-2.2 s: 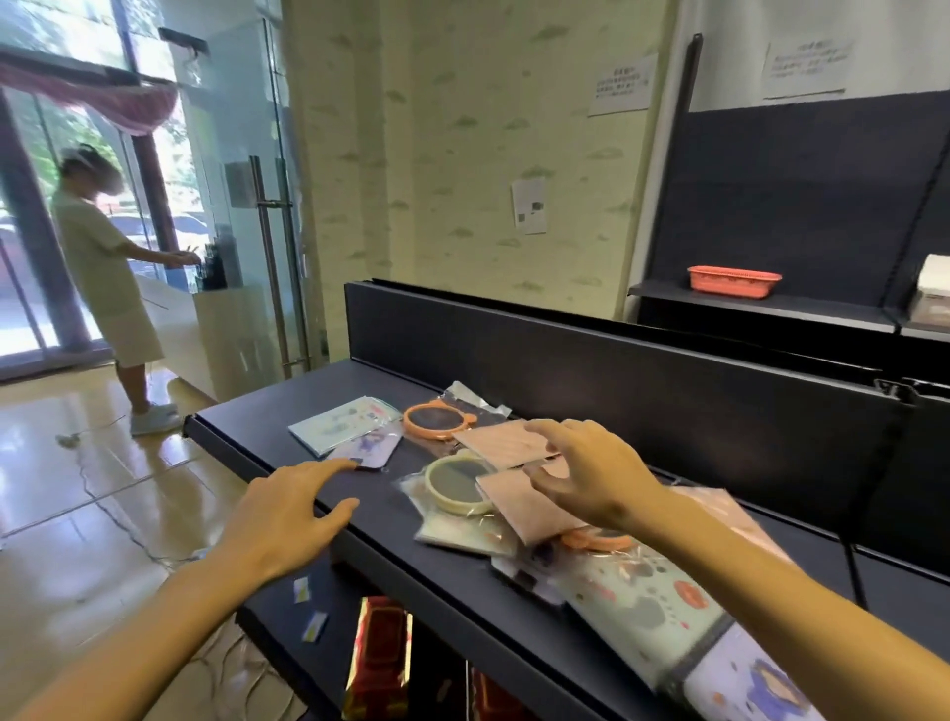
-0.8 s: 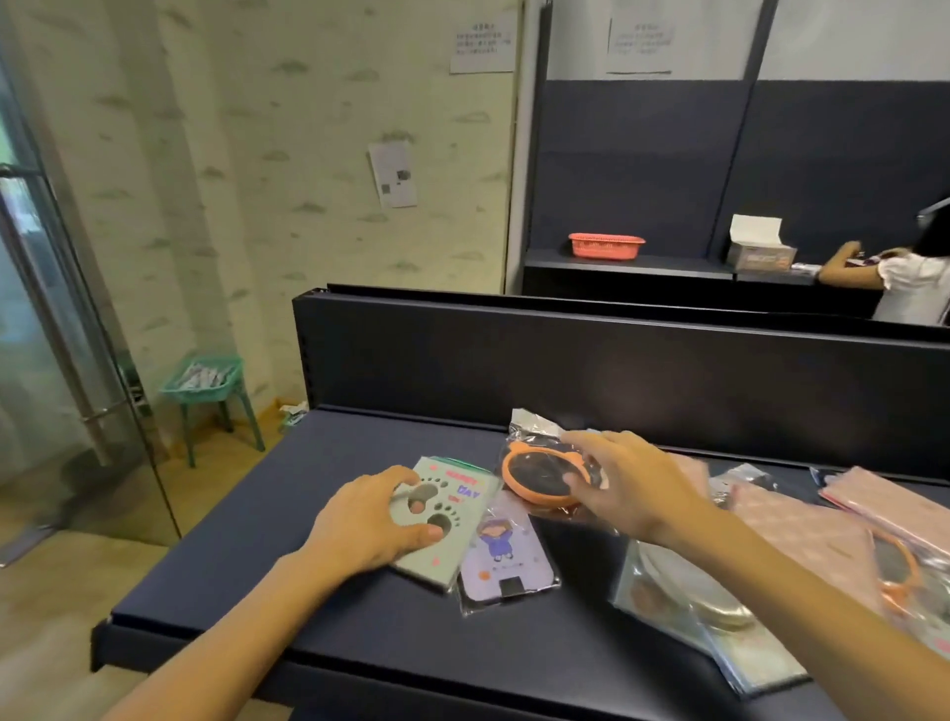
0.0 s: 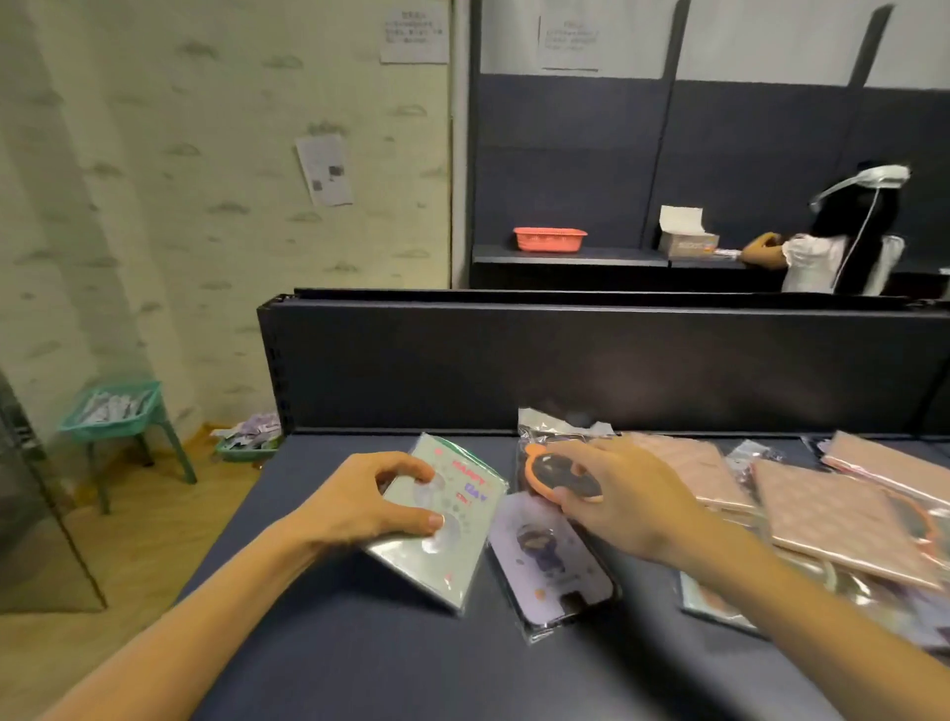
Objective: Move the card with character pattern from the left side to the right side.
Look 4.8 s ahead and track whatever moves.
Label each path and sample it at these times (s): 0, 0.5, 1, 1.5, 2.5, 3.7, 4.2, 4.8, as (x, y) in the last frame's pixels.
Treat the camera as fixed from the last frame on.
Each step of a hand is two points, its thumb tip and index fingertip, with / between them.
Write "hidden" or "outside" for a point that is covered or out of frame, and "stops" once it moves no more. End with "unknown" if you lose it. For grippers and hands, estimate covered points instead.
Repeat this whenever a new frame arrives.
green footprint card: (439, 519) (403, 514) (361, 550) (359, 575) outside outside outside outside
purple character card: (546, 556) (546, 556) (509, 584) (521, 632) outside outside outside outside
left hand: (442, 524)/(436, 479) (404, 519)/(405, 477) (366, 552)/(368, 503) (363, 575)/(363, 523) outside/(922, 669) outside outside outside
right hand: (553, 488)/(538, 446) (523, 575)/(546, 513) (458, 647)/(527, 557) (454, 685)/(527, 589) outside outside outside outside

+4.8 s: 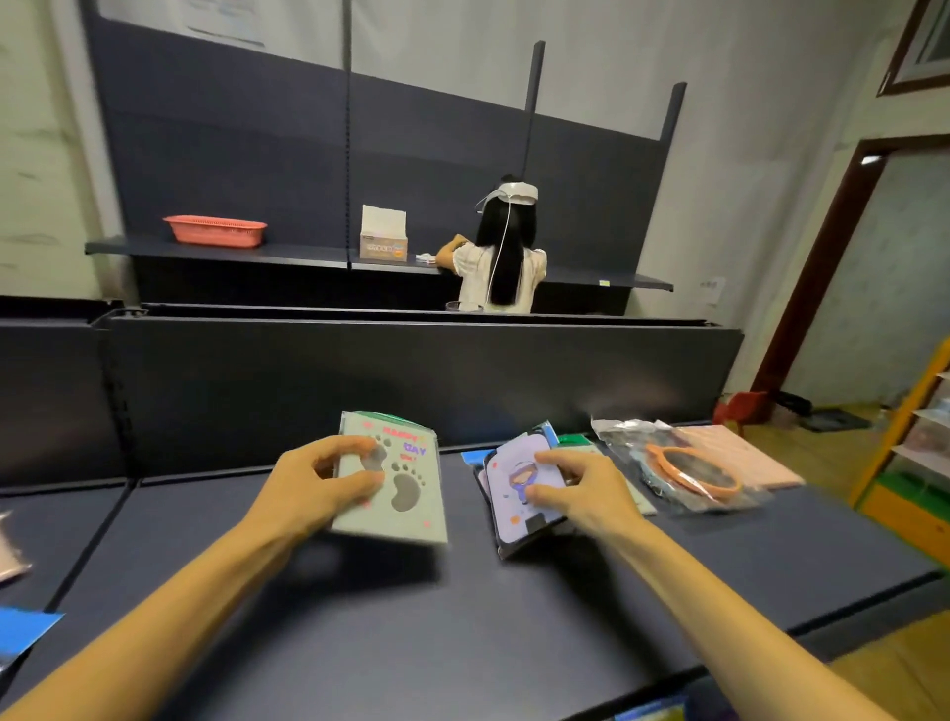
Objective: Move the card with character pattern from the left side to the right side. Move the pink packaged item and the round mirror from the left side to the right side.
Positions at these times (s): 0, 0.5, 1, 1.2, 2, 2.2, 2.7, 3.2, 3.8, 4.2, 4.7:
green footprint card: (389, 479) (425, 478) (549, 477) (586, 478) stops
purple character card: (524, 485) (509, 501) (511, 480) stops
left hand: (383, 481)/(382, 451) (425, 479)/(425, 453) (565, 481)/(555, 454) (605, 479)/(599, 458) (624, 478)/(567, 456) (603, 507)/(536, 473) outside/(295, 633) unknown
right hand: (531, 499)/(536, 459) (543, 488)/(544, 455) (672, 448)/(656, 422) (709, 457)/(689, 430) (660, 443)/(637, 406) (622, 467)/(594, 430) (453, 571)/(419, 500) outside/(72, 645) outside outside outside

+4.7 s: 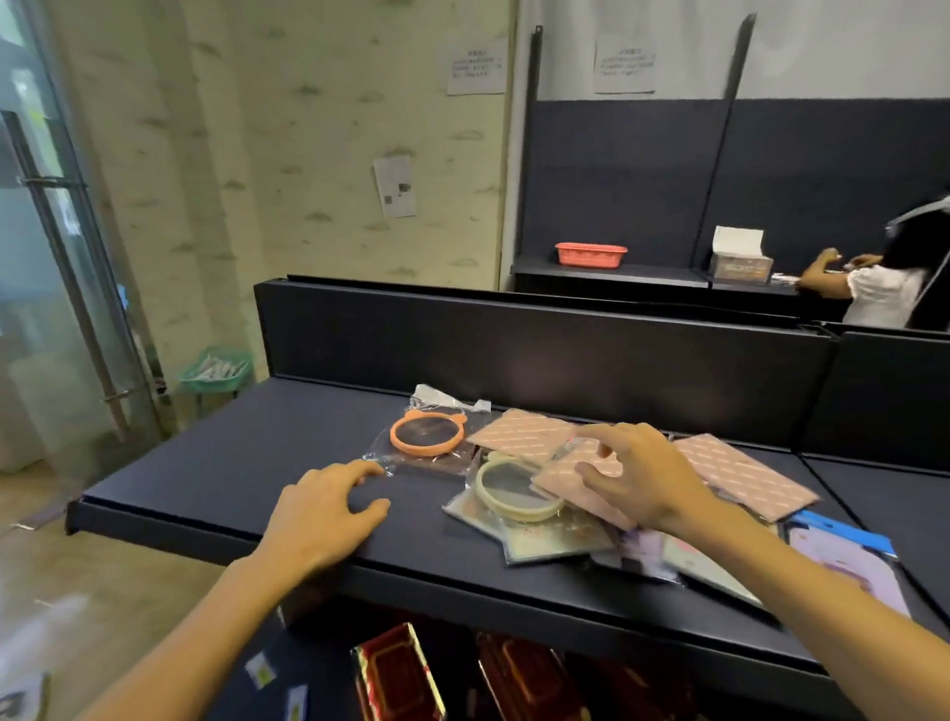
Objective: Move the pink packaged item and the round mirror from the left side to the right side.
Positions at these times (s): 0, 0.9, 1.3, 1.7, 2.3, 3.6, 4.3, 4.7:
orange round mirror in plastic bag: (427, 433) (436, 429) (424, 428) (403, 412) (402, 404) (801, 546) outside outside
pink quilted packaged item: (525, 436) (525, 436) (525, 436) (519, 432) (509, 417) outside outside outside
left hand: (388, 497)/(385, 467) (422, 436)/(423, 411) (407, 437)/(416, 413) (389, 420)/(399, 393) (385, 409)/(397, 386) (787, 570)/(782, 504) outside outside
right hand: (577, 462)/(570, 428) (532, 414)/(538, 390) (514, 429)/(538, 420) (492, 431)/(537, 417) (491, 414)/(516, 394) outside outside outside

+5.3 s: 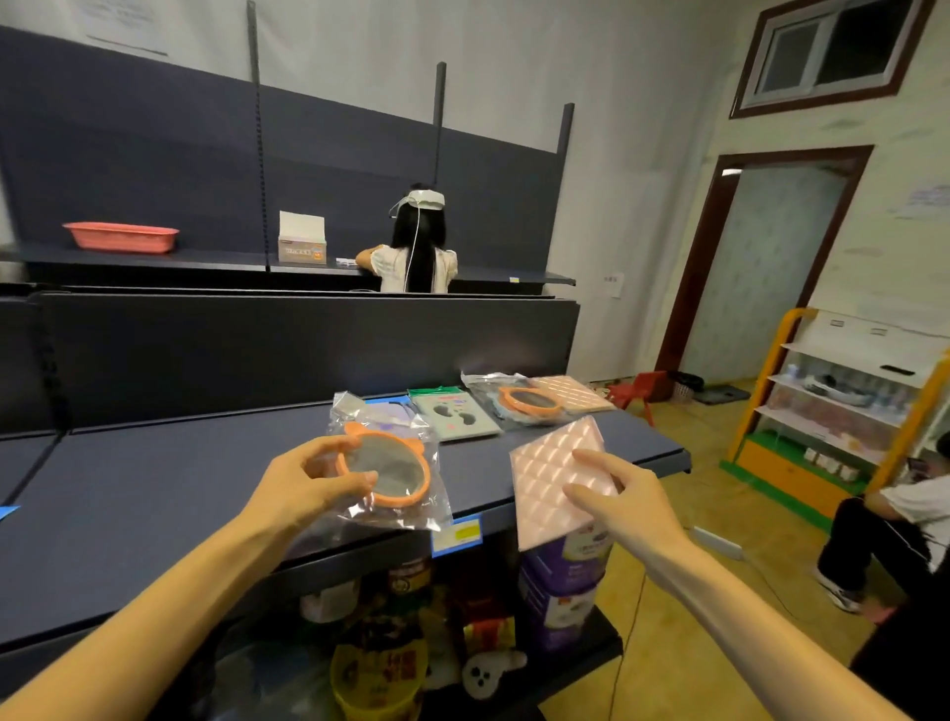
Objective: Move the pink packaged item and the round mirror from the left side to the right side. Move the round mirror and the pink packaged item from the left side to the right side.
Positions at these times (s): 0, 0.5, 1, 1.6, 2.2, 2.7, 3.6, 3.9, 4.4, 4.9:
orange round mirror in plastic bag: (384, 467) (498, 397) (512, 387) (505, 396) (523, 390) (510, 392) stops
pink quilted packaged item: (561, 480) (613, 407) (618, 378) (588, 378) (577, 390) stops
left hand: (377, 480)/(363, 445) (504, 400)/(495, 376) (531, 387)/(524, 367) (535, 397)/(520, 375) (554, 380)/(531, 373) (514, 391)/(474, 381) (125, 577)/(66, 541) outside outside outside
right hand: (566, 484)/(571, 450) (617, 411)/(620, 386) (627, 380)/(625, 357) (598, 376)/(593, 358) (592, 382)/(584, 365) (542, 368)/(520, 342) (244, 470)/(217, 409) (88, 480)/(66, 419) outside outside

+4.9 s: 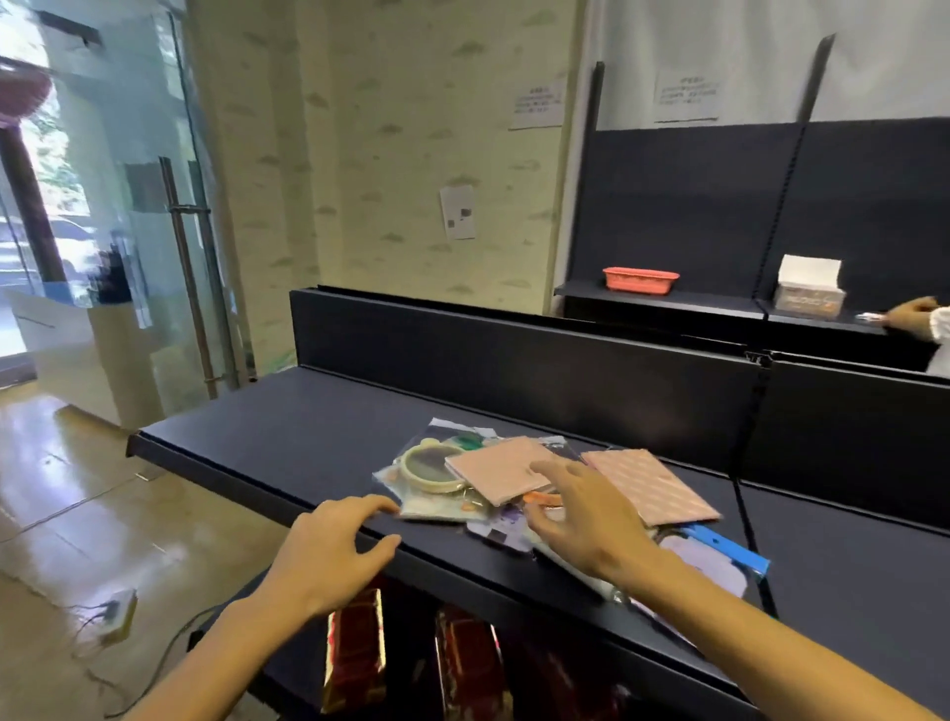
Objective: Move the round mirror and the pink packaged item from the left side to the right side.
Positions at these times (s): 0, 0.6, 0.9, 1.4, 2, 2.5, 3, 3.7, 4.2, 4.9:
cream round mirror in plastic bag: (435, 467) (435, 467) (439, 464) (433, 459) (435, 463) (431, 466) (425, 454) (659, 623) (933, 649) outside
pink quilted packaged item: (506, 468) (506, 468) (506, 472) (500, 462) (507, 467) (506, 453) (568, 484) outside outside outside
left hand: (402, 535)/(399, 504) (417, 460)/(417, 447) (435, 454)/(441, 439) (423, 448)/(433, 438) (423, 455)/(434, 432) (415, 458)/(428, 441) (422, 438)/(428, 419) (643, 596)/(659, 557) (915, 630)/(929, 579) outside
right hand: (528, 499)/(529, 457) (520, 465)/(534, 439) (518, 459)/(537, 449) (479, 454)/(523, 458) (473, 469)/(535, 457) (492, 456)/(520, 445) (558, 489)/(606, 477) outside outside outside

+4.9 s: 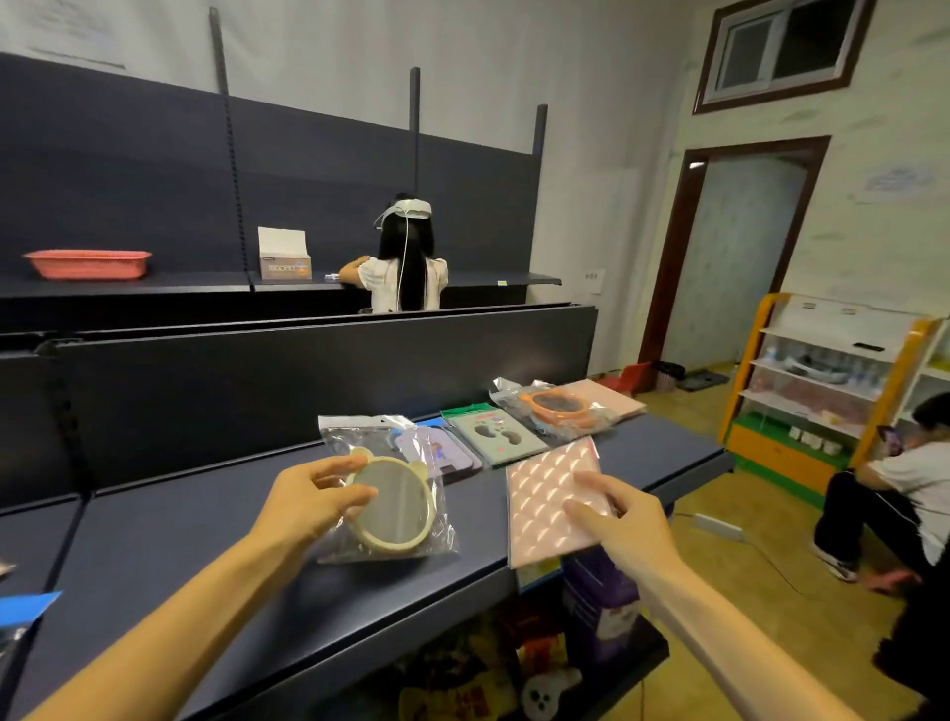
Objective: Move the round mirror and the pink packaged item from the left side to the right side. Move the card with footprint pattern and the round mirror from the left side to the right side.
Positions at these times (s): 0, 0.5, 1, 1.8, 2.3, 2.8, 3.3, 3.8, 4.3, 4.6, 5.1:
cream round mirror in plastic bag: (387, 502) (501, 489) (542, 409) (544, 406) (553, 402) (553, 405) (553, 402) (553, 402) (553, 402) hidden hidden
pink quilted packaged item: (558, 501) (695, 466) (688, 395) (639, 375) (627, 382) (628, 389) (628, 393) (628, 393) hidden hidden hidden
left hand: (377, 497)/(371, 462) (507, 478)/(492, 453) (547, 400)/(534, 384) (566, 395)/(551, 383) (585, 389)/(557, 382) (575, 397)/(558, 379) (570, 389)/(539, 381) (521, 432)/(461, 420) (294, 643)/(202, 620) outside outside
right hand: (566, 503)/(571, 475) (693, 469)/(690, 444) (688, 400)/(684, 380) (634, 381)/(627, 366) (625, 384)/(613, 372) (629, 387)/(617, 385) (596, 359)/(579, 344) (526, 392)/(498, 361) (364, 483)/(335, 435) (233, 530)/(212, 474) outside

